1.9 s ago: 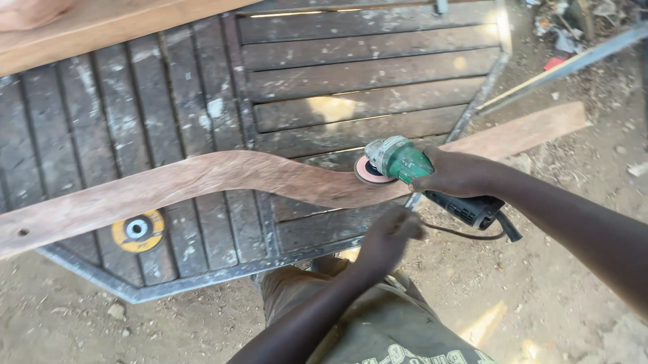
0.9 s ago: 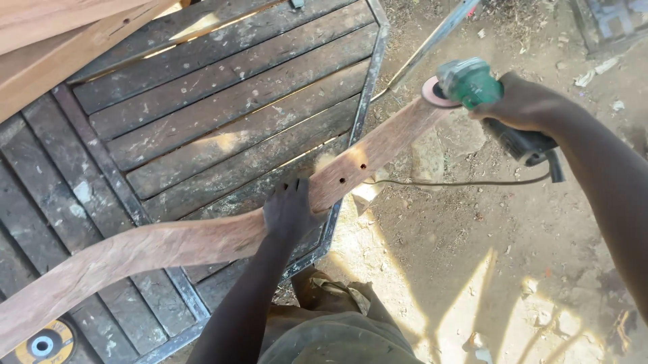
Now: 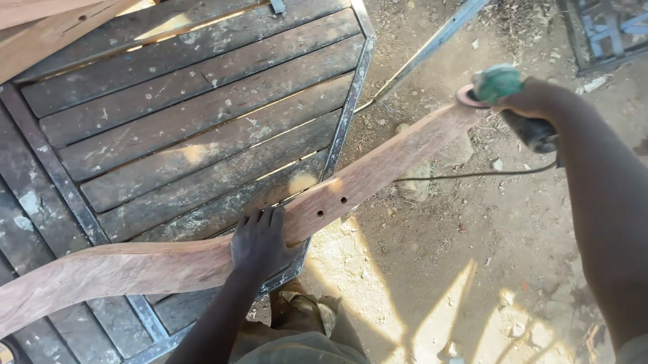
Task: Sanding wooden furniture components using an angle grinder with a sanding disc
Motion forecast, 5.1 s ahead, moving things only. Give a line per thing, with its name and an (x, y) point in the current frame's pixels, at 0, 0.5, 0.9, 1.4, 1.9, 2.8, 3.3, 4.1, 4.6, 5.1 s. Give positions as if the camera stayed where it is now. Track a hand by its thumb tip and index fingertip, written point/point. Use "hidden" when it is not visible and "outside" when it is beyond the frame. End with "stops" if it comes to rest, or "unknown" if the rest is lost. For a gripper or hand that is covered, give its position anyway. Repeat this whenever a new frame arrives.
green angle grinder with sanding disc: (508, 98) (505, 217) (419, 287) (319, 316) outside outside (231, 276) outside outside outside
long S-curved wooden piece: (157, 268) (152, 267) (138, 271) (138, 269) (104, 292) (139, 234) (72, 272) outside outside outside
left hand: (302, 242)/(280, 215) (303, 241)/(280, 211) (284, 252)/(270, 212) (64, 313)/(25, 280) (2, 362)/outside (63, 285)/(36, 245) outside outside outside outside
right hand: (496, 112)/(516, 110) (491, 222)/(498, 219) (411, 297)/(412, 292) (306, 330)/(321, 311) outside outside (229, 295)/(232, 282) outside outside outside

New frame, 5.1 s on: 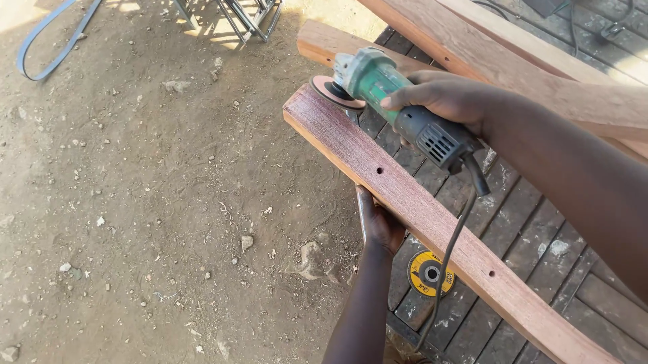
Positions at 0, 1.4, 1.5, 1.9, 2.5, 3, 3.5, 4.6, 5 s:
green angle grinder with sanding disc: (393, 99) (545, 281) (562, 291) (627, 340) outside outside outside outside outside
long S-curved wooden piece: (562, 342) (575, 344) (588, 355) (593, 357) (589, 360) outside (552, 341) outside outside
left hand: (358, 184)/(391, 174) (387, 198)/(412, 194) (392, 202)/(415, 197) (408, 222)/(421, 215) (444, 258)/(457, 260) (559, 345)/(555, 345) outside outside outside
right hand: (385, 105)/(388, 107) (534, 288)/(538, 270) (552, 300)/(551, 283) (608, 348)/(612, 337) outside outside outside outside outside

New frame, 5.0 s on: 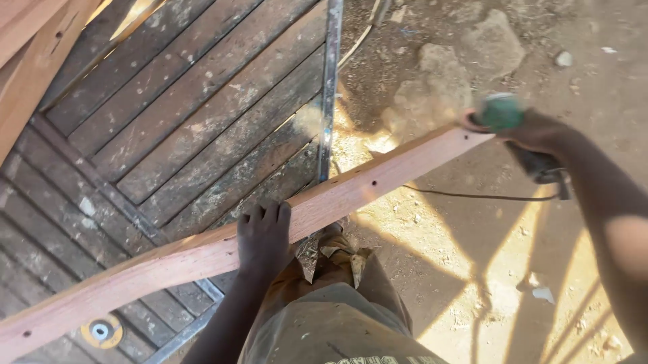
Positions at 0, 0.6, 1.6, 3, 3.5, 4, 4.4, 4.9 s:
green angle grinder with sanding disc: (511, 123) (502, 209) (438, 294) hidden (48, 335) outside outside outside
long S-curved wooden piece: (172, 265) (173, 262) (191, 215) (212, 243) (203, 265) (189, 297) outside outside
left hand: (290, 243)/(283, 209) (298, 242)/(284, 204) (191, 250)/(154, 220) (200, 273)/(177, 252) (137, 316)/(89, 301) (108, 351)/(87, 327) outside outside
right hand: (481, 124)/(469, 128) (495, 207)/(496, 214) (435, 290)/(429, 301) unknown

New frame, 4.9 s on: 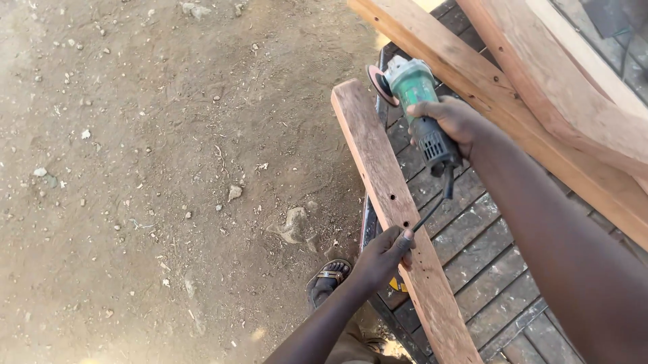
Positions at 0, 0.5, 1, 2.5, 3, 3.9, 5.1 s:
green angle grinder with sanding disc: (419, 106) (411, 114) (439, 181) outside outside outside outside
long S-curved wooden piece: (461, 354) (450, 351) outside outside outside outside outside
left hand: (412, 232)/(415, 250) (403, 232)/(405, 248) (412, 269)/(410, 281) (474, 348)/(484, 358) outside outside outside
right hand: (408, 111)/(415, 111) (399, 122)/(410, 117) (428, 187)/(435, 180) outside outside outside outside

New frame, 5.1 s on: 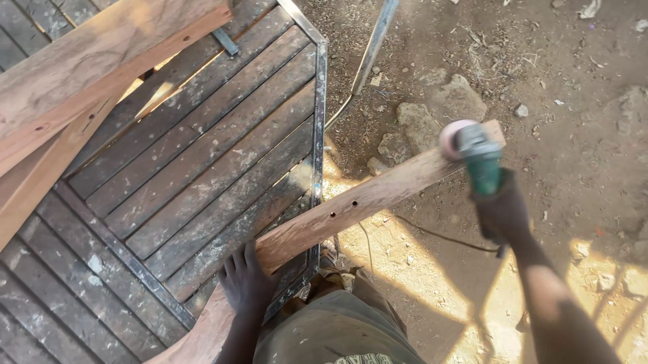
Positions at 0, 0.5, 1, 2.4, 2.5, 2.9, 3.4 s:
green angle grinder with sanding disc: (484, 177) (502, 225) (371, 230) outside outside outside outside
long S-curved wooden piece: (223, 308) (213, 318) (202, 341) (185, 340) (182, 342) (127, 337) (145, 299)
left hand: (285, 268)/(252, 242) (306, 262)/(272, 230) (364, 324)/(343, 258) outside/(164, 351) outside/(163, 353) outside/(114, 322) (112, 344)/(84, 313)
right hand: (472, 197)/(492, 177) (492, 225)/(482, 227) (365, 244)/(358, 230) outside/(217, 360) outside outside outside

